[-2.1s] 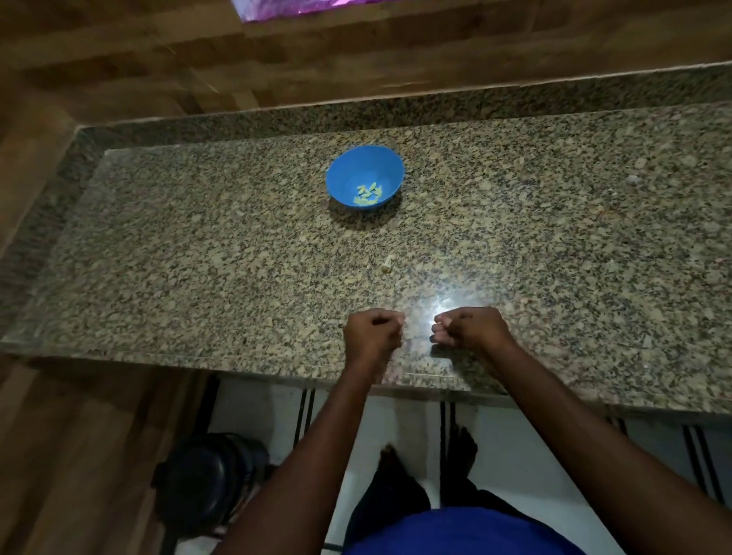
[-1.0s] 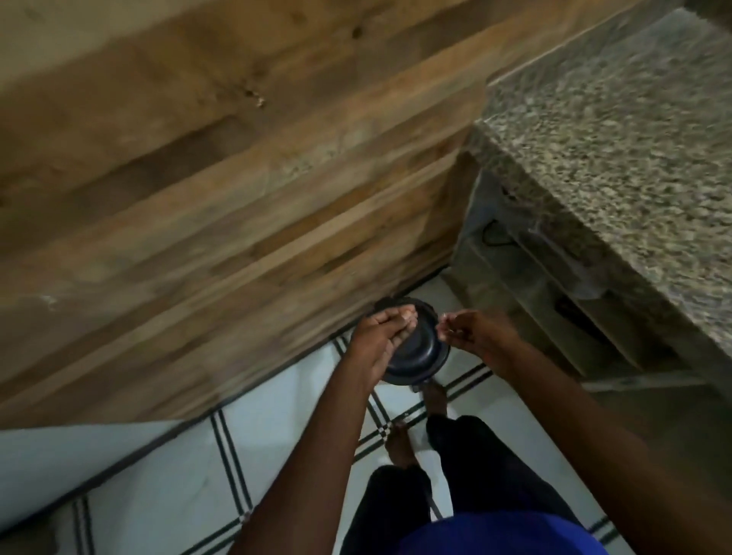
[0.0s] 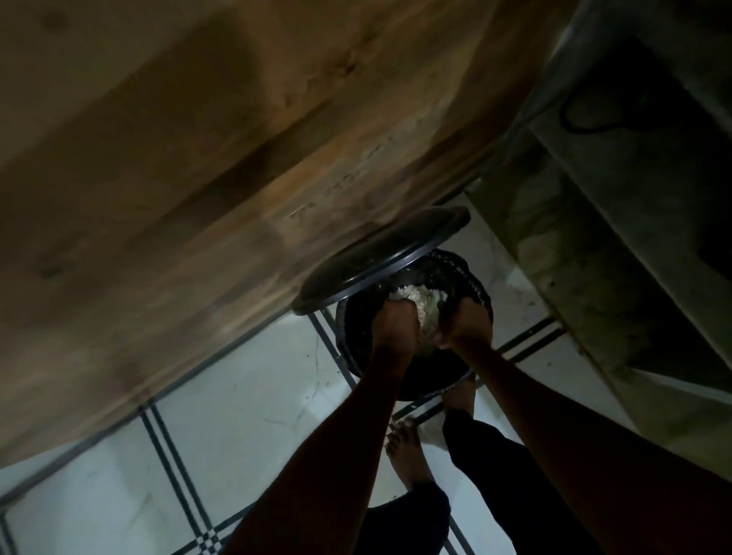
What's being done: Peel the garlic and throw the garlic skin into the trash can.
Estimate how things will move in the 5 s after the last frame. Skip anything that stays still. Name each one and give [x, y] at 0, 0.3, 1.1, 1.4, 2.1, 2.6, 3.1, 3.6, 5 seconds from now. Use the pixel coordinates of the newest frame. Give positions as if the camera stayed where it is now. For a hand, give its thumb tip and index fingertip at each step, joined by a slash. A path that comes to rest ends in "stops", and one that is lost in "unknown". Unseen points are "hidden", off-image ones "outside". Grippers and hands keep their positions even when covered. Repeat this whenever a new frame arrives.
left hand: [418, 349]/[409, 338] [422, 328]/[411, 330] unknown

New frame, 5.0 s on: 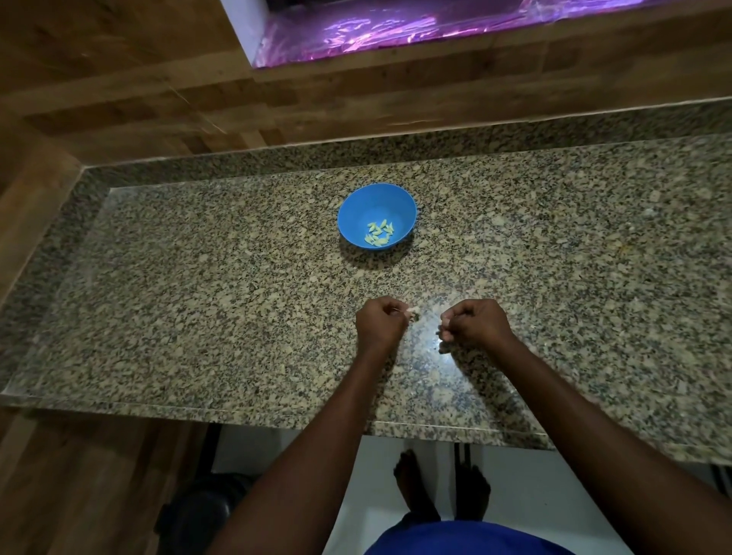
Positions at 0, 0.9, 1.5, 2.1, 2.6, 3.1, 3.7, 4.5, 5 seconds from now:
partial garlic bulb: [412, 314] [396, 299] stops
garlic clove: [443, 328] [418, 326] [456, 334] [458, 323] [458, 325] [458, 331] [447, 333] [469, 326] [454, 320]
left hand: [408, 315]/[408, 313] [412, 336]/[415, 328] [454, 336]/[451, 340] [456, 322]/[452, 325] [449, 329]/[451, 329] [451, 335]/[449, 335] [447, 336]/[443, 336] [462, 330]/[461, 331] [453, 321]/[453, 320]
right hand: [447, 327]/[449, 330] [425, 332]/[430, 333] [458, 333]/[460, 338] [468, 324]/[468, 331] [469, 330]/[465, 335] [468, 329]/[473, 337] [476, 333]/[472, 334] [475, 326]/[479, 333] [485, 334]/[483, 337]

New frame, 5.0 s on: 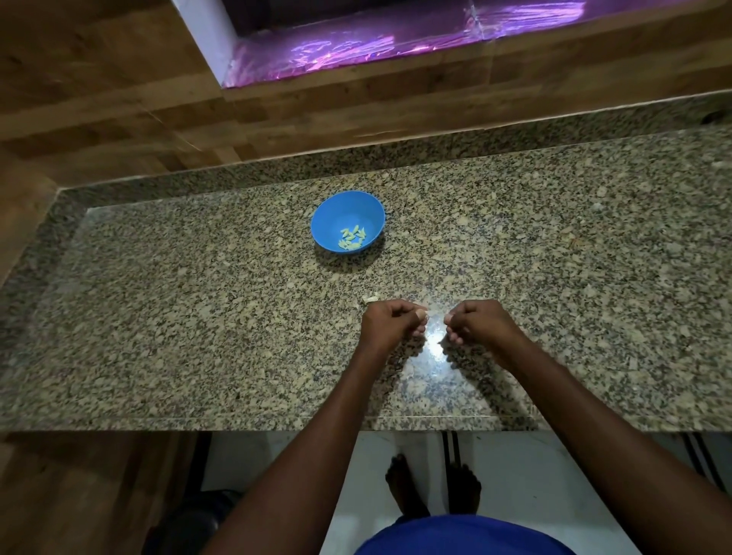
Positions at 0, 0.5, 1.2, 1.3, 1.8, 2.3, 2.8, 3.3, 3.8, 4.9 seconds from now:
garlic clove: [422, 314] [428, 312] [432, 297] [429, 293] hidden hidden hidden hidden hidden hidden
bits of garlic skin: hidden hidden hidden hidden hidden [406, 324] [401, 355] [246, 441] outside hidden
left hand: [421, 315]/[421, 314] [427, 320]/[429, 308] [403, 324]/[407, 323] [395, 326]/[407, 324] [457, 338]/[445, 330] [400, 328]/[407, 325] [396, 360]/[401, 363] [248, 438]/[246, 437] outside outside
right hand: [451, 325]/[450, 328] [443, 322]/[441, 322] [432, 296]/[436, 306] [430, 290]/[433, 303] [477, 321]/[478, 336] [473, 336]/[462, 344] [446, 351]/[437, 358] [294, 410]/[287, 427] outside [187, 547]/[188, 549]

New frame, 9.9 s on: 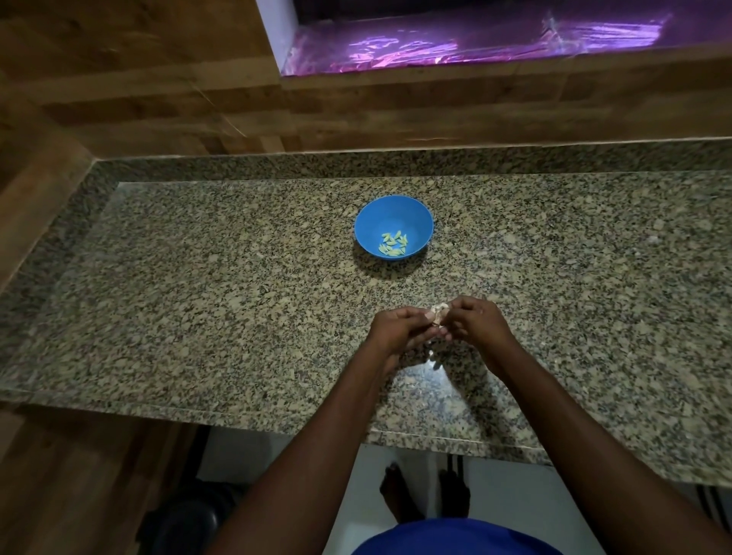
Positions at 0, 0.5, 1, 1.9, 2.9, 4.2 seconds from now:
partial garlic bulb: [438, 312] [422, 317] [406, 309] [404, 313] [404, 313] hidden
garlic clove: hidden [445, 319] [455, 336] hidden hidden [468, 325]
left hand: [432, 321]/[431, 319] [423, 323]/[420, 323] [395, 314]/[403, 302] [407, 353]/[411, 336] [422, 350]/[422, 325] [465, 332]/[463, 324]
right hand: [447, 318]/[446, 319] [443, 320]/[444, 325] [458, 338]/[459, 344] [460, 340]/[460, 343] [465, 337]/[467, 343] [473, 325]/[480, 345]

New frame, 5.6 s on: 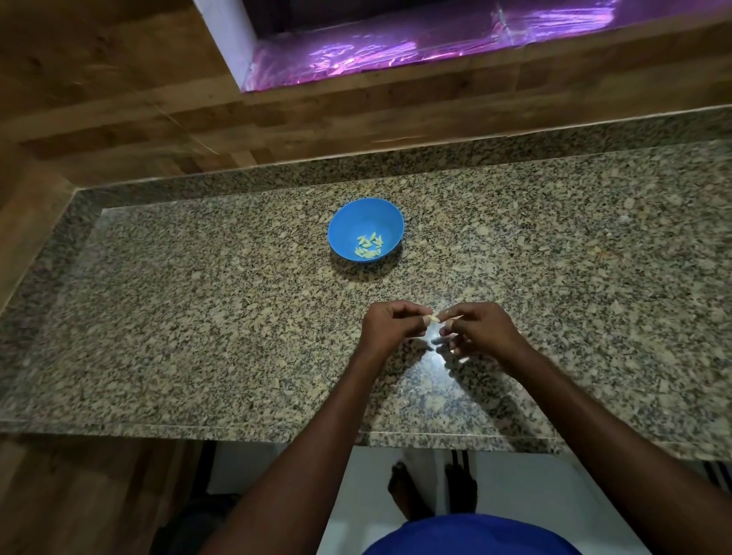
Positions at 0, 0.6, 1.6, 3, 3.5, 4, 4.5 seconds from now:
garlic clove: [432, 318] [445, 323] [441, 329] [442, 324] [445, 323] [448, 320] [441, 321]
left hand: [427, 321]/[427, 315] [436, 320]/[435, 320] [431, 322]/[433, 330] [430, 319]/[432, 322] [435, 319]/[434, 317] stops
right hand: [449, 325]/[442, 327] [451, 331]/[459, 331] [445, 329]/[449, 340] [446, 323]/[449, 335] [447, 325]/[450, 337] [452, 324]/[456, 328] [446, 327]/[450, 332]

